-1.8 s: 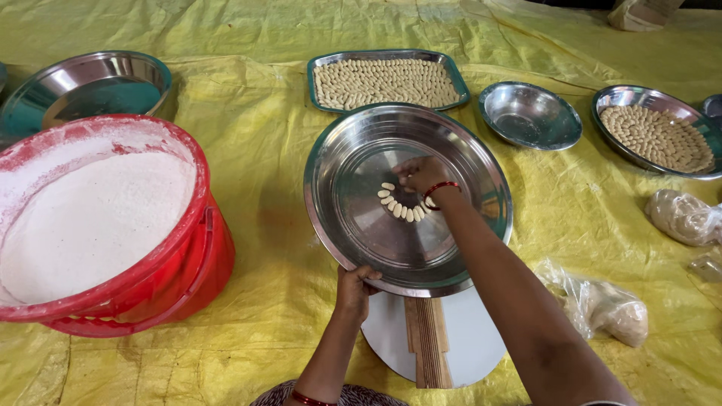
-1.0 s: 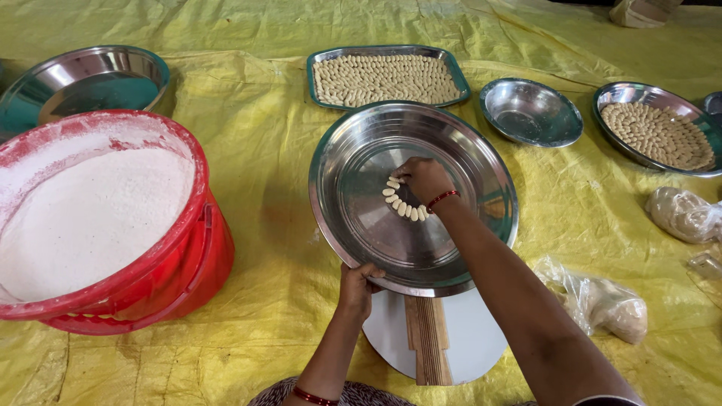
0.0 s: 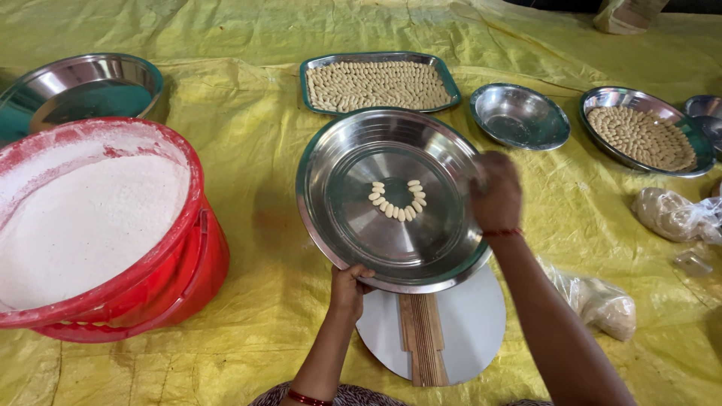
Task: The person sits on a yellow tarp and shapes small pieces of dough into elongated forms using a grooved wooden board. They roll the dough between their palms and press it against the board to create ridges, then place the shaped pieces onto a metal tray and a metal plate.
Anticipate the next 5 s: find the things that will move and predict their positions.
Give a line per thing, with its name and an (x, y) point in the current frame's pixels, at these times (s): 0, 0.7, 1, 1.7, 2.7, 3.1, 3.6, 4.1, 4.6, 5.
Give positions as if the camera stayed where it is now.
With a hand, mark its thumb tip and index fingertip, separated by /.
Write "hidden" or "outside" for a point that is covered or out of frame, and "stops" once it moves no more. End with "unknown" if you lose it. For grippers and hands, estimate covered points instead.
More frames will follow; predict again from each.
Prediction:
round steel plate with an arc of dough pieces: (396, 201) (406, 198) (413, 171) (407, 164) stops
clear plastic bag of dough: (592, 301) (592, 301) (592, 301) (592, 301) (602, 308) (595, 292) (550, 314) (495, 315) (475, 323) (455, 307)
left hand: (367, 270)/(364, 254) (371, 250)/(354, 232) (364, 254)/(351, 231) (363, 272)/(364, 248) (387, 304)/(402, 292) (414, 305)/(424, 282) (517, 327)/(512, 244) (465, 306)/(456, 243) (447, 310)/(438, 243) (438, 306)/(444, 235)
right hand: (473, 183)/(475, 163) (470, 233)/(474, 232) (461, 205)/(464, 200) (489, 238)/(483, 225) (529, 294)/(537, 277) (560, 284)/(566, 270) (549, 280)/(540, 245) (506, 307)/(495, 268) (475, 314)/(469, 290) (465, 290)/(463, 278)

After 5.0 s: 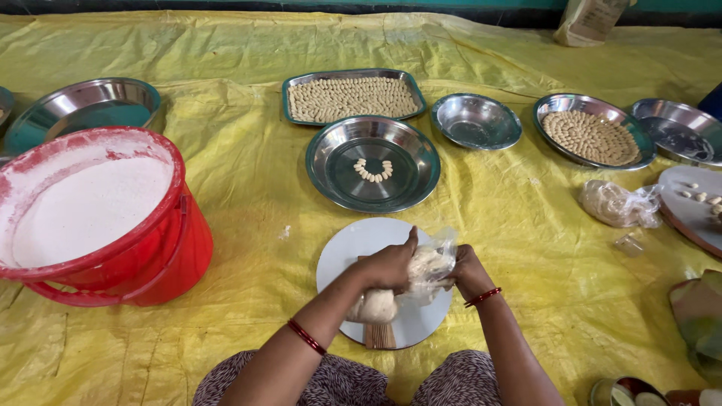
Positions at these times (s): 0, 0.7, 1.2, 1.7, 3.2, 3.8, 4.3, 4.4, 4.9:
grooved wooden board: (379, 329) (379, 329) (379, 329) (379, 329) (407, 260) stops
clear plastic bag of dough: (406, 282) (403, 263) (297, 226) (251, 236) (260, 243) stops
lump of dough: hidden (419, 270) (439, 278) (422, 251) (361, 259) (368, 257) (367, 263) (371, 259) (374, 267)
left hand: (399, 287)/(407, 226) (389, 267)/(401, 209) (309, 218)/(304, 179) (230, 250)/(236, 224) (363, 271)/(355, 243) (367, 265)/(362, 244) (366, 264)/(357, 242) (369, 262)/(362, 232) (358, 294)/(352, 252)
right hand: (430, 277)/(430, 267) (414, 276)/(414, 253) (433, 284)/(428, 260) (437, 264)/(429, 245) (394, 285)/(407, 251) (372, 256)/(369, 244) (380, 271)/(376, 255) (376, 263)/(376, 242) (390, 268)/(378, 255)

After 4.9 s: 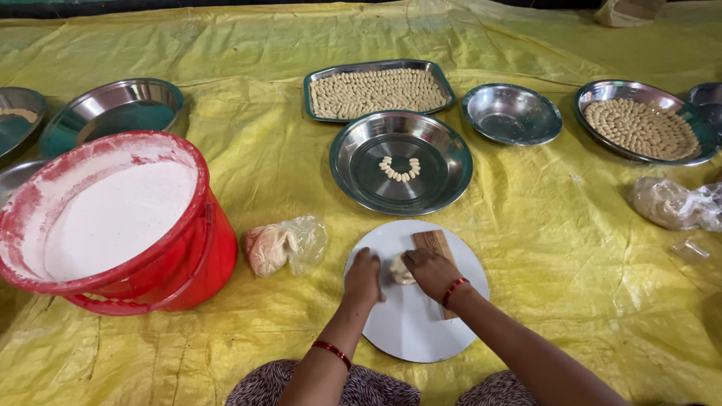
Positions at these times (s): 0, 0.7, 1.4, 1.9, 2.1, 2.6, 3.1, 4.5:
lump of dough: (400, 270) (382, 258) (380, 254) (417, 276) (413, 276) (403, 275) hidden hidden
left hand: (384, 297)/(377, 253) (382, 313)/(364, 251) stops
right hand: (418, 271)/(404, 257) (400, 264)/(389, 252) (381, 248)/(379, 244) (412, 287)/(416, 261) (385, 288)/(389, 265) (388, 278)/(388, 260) (391, 270)/(395, 252) (401, 283)/(382, 265)

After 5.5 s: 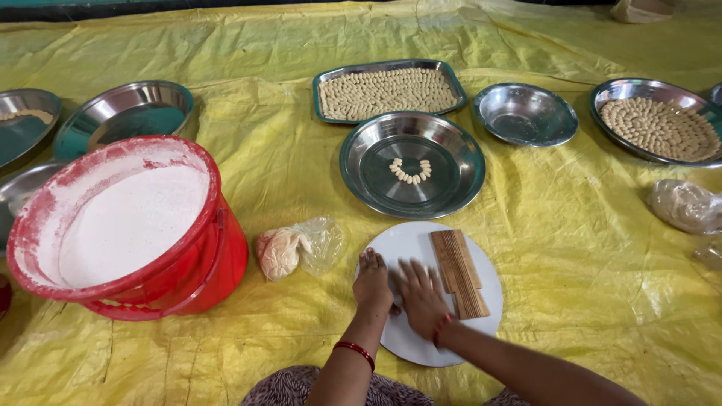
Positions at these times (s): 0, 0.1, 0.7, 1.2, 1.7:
lump of dough: hidden (421, 290) (414, 285) (409, 281) hidden
right hand: (410, 298)/(396, 268) (425, 323)/(403, 292) (385, 251)/(389, 232) (401, 290)/(413, 265) (385, 254)/(391, 251)

